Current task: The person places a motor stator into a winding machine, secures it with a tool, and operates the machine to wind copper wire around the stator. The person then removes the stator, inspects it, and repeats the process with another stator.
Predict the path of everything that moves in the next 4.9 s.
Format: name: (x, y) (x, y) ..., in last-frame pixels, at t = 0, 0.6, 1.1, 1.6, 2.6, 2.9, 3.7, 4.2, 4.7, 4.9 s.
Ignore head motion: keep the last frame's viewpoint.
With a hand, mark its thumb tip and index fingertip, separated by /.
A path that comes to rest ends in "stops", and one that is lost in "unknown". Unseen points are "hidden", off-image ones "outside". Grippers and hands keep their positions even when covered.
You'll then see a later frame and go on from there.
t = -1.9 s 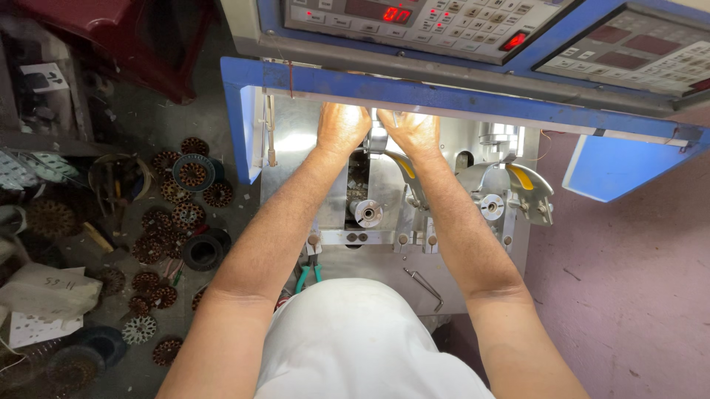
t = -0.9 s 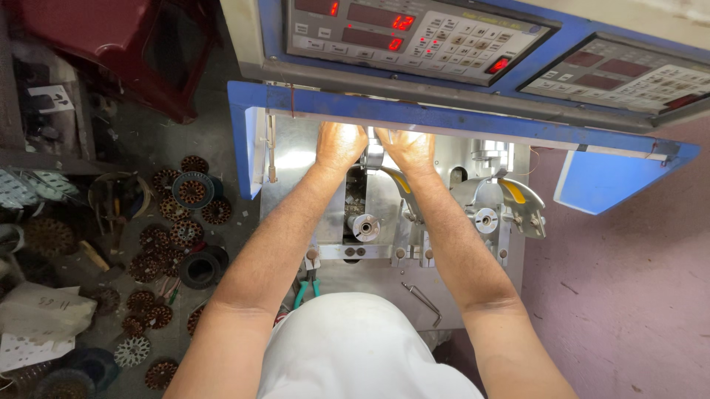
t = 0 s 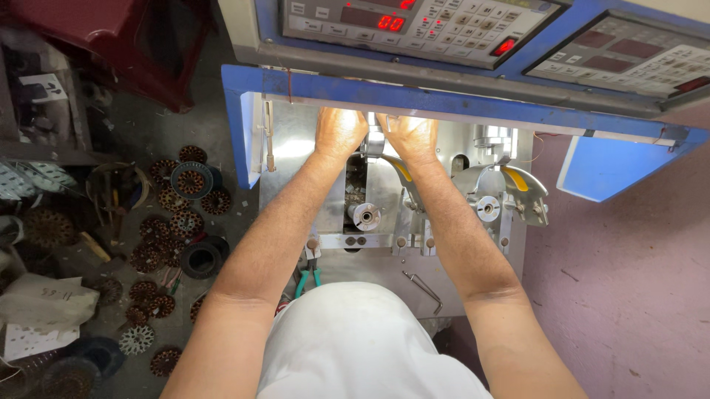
small silver L-shaped hex key: hidden hidden (438, 233) (420, 286) hidden hidden hidden hidden hidden hidden
left hand: (358, 102)/(361, 92) (356, 102)/(360, 99) (375, 123)/(375, 108) (385, 129)/(368, 135) (382, 97)/(383, 94) (373, 89)/(375, 90) (371, 85)/(374, 83) stops
right hand: (380, 104)/(387, 101) (381, 102)/(388, 98) (412, 223)/(416, 219) (407, 283)/(413, 280) (388, 103)/(391, 97) (390, 95)/(409, 81) (390, 86)/(399, 81) (389, 89)/(395, 89) (386, 97)/(392, 87) (389, 94)/(392, 82)

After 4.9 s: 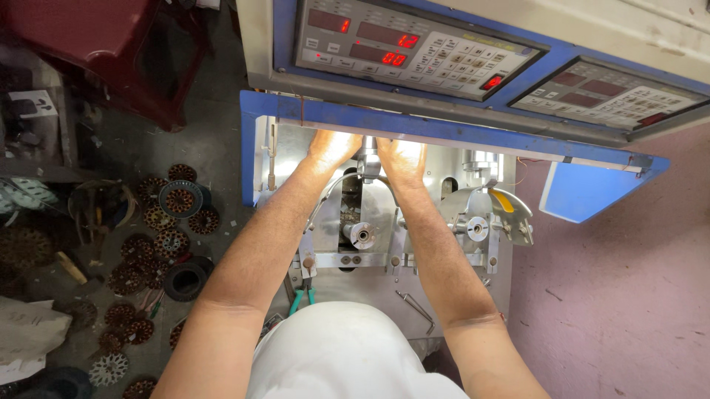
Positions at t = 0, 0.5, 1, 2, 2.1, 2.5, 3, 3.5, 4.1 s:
left hand: (363, 118)/(365, 117) (362, 115)/(366, 112) (377, 110)/(374, 96) (379, 112)/(368, 104) (379, 111)/(368, 102) (381, 107)/(370, 97) (383, 109)/(374, 102) (378, 108)/(367, 113) (374, 126)/(364, 113)

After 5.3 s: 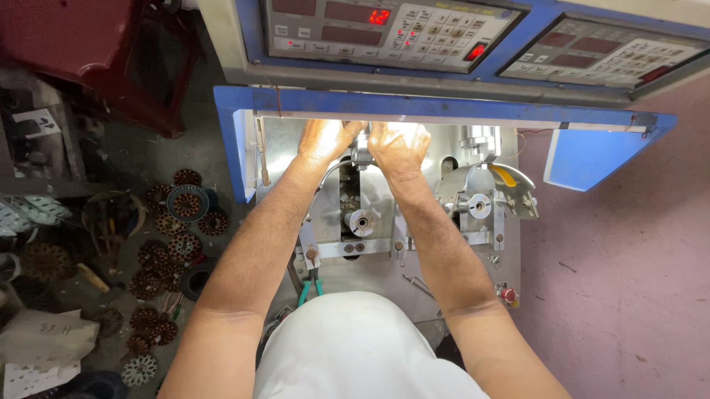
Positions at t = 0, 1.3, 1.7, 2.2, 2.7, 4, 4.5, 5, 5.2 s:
round motor stator with copper coils and shaft: hidden (435, 337) (435, 337) (361, 353) (351, 345) (416, 289) (412, 254) (403, 241) (401, 238)
left hand: (367, 119)/(357, 106) (395, 335)/(400, 319) (372, 360)/(383, 332) (270, 393)/(276, 364) unknown
right hand: (378, 115)/(381, 118) (420, 318)/(424, 309) (392, 371)/(395, 367) (337, 368)/(343, 373) (337, 355)/(335, 356) (447, 303)/(453, 295) (425, 273)/(434, 246) (398, 248)/(407, 235) (401, 244)/(404, 234)

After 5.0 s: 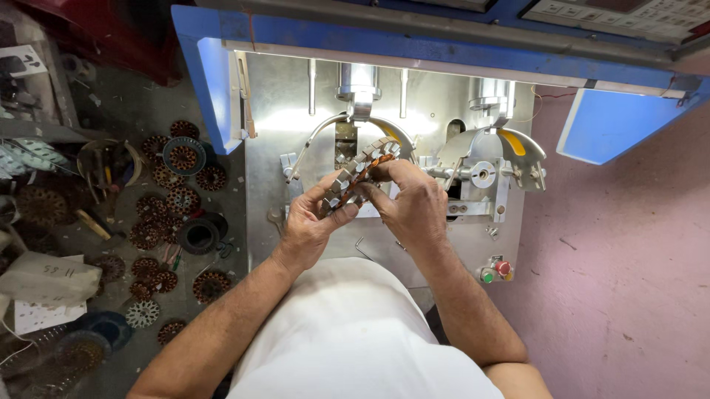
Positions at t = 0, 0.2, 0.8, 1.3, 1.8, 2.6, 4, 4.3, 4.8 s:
round motor stator with copper coils and shaft: (362, 175) (359, 171) (355, 161) (345, 150) (347, 141) (343, 149) (347, 158) (346, 160) (346, 171)
left hand: (354, 213)/(353, 176) (352, 209)/(351, 171) (345, 195)/(343, 163) (329, 174)/(335, 149) (312, 141)/(334, 131) (337, 177)/(307, 154) (343, 171)/(332, 157) stops
right hand: (359, 187)/(373, 172) (363, 182)/(368, 170) (387, 181)/(385, 176) (358, 183)/(367, 169) (355, 171)/(364, 164) (356, 177)/(364, 168) (351, 216)/(384, 149) stops

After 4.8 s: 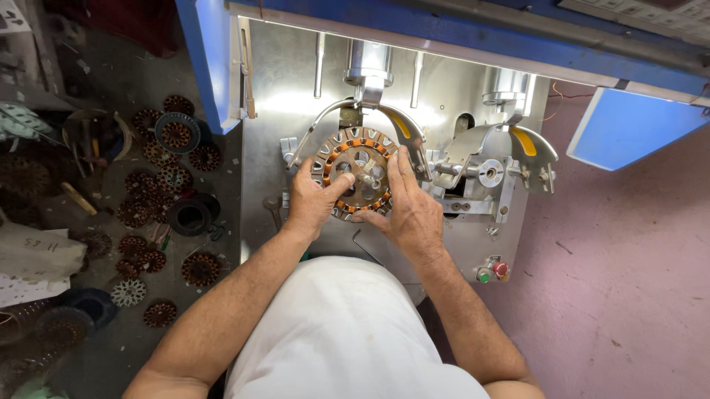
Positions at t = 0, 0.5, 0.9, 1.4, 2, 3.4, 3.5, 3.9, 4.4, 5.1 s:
small silver L-shaped hex key: (365, 247) (365, 247) (366, 245) (395, 242) (382, 224) (366, 219) stops
left hand: (350, 177)/(337, 157) (352, 181)/(335, 157) (359, 183)/(343, 158) (330, 197)/(340, 186) (351, 196)/(347, 182) (351, 197)/(351, 188) (351, 197)/(350, 186) (347, 194)/(343, 180) stops
right hand: (356, 223)/(395, 155) (374, 224)/(402, 178) (369, 263)/(375, 258) (387, 256)/(402, 233) (377, 234)/(378, 226) (366, 228)/(365, 222) (366, 227)/(361, 220) (367, 236)/(361, 233) (374, 234)/(362, 228) (385, 231)/(368, 221)

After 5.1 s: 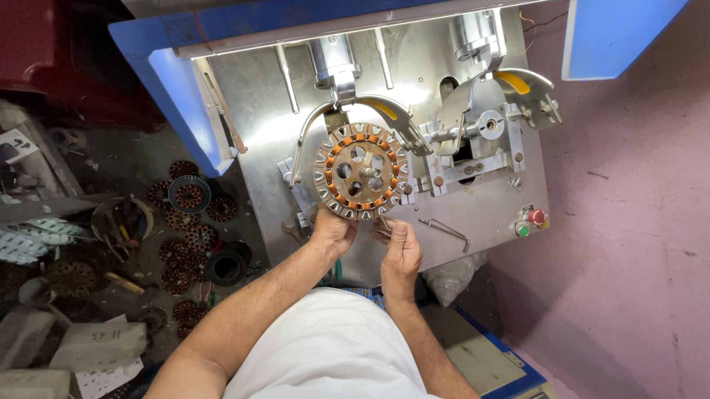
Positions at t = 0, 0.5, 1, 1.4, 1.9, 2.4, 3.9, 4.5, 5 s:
round motor stator with copper coils and shaft: (361, 171) (356, 171) (357, 172) (359, 166) (348, 163) (354, 164) (355, 167) stops
small silver L-shaped hex key: (385, 225) (383, 220) (384, 224) (389, 225) (374, 215) (380, 218) (372, 222) (377, 238) (372, 247)
left hand: (359, 200)/(352, 185) (355, 198)/(350, 187) (352, 196)/(351, 187) (363, 199)/(361, 186) (342, 189)/(344, 182) (349, 192)/(344, 185) (350, 194)/(345, 190) (354, 195)/(342, 182) (346, 186)/(339, 170)
right hand: (401, 225)/(383, 221) (400, 215)/(380, 222) (403, 220)/(385, 224) (394, 233)/(395, 233) (385, 215)/(373, 222) (386, 211)/(376, 221) (368, 224)/(373, 224) (387, 260)/(405, 257) (365, 230)/(394, 163)

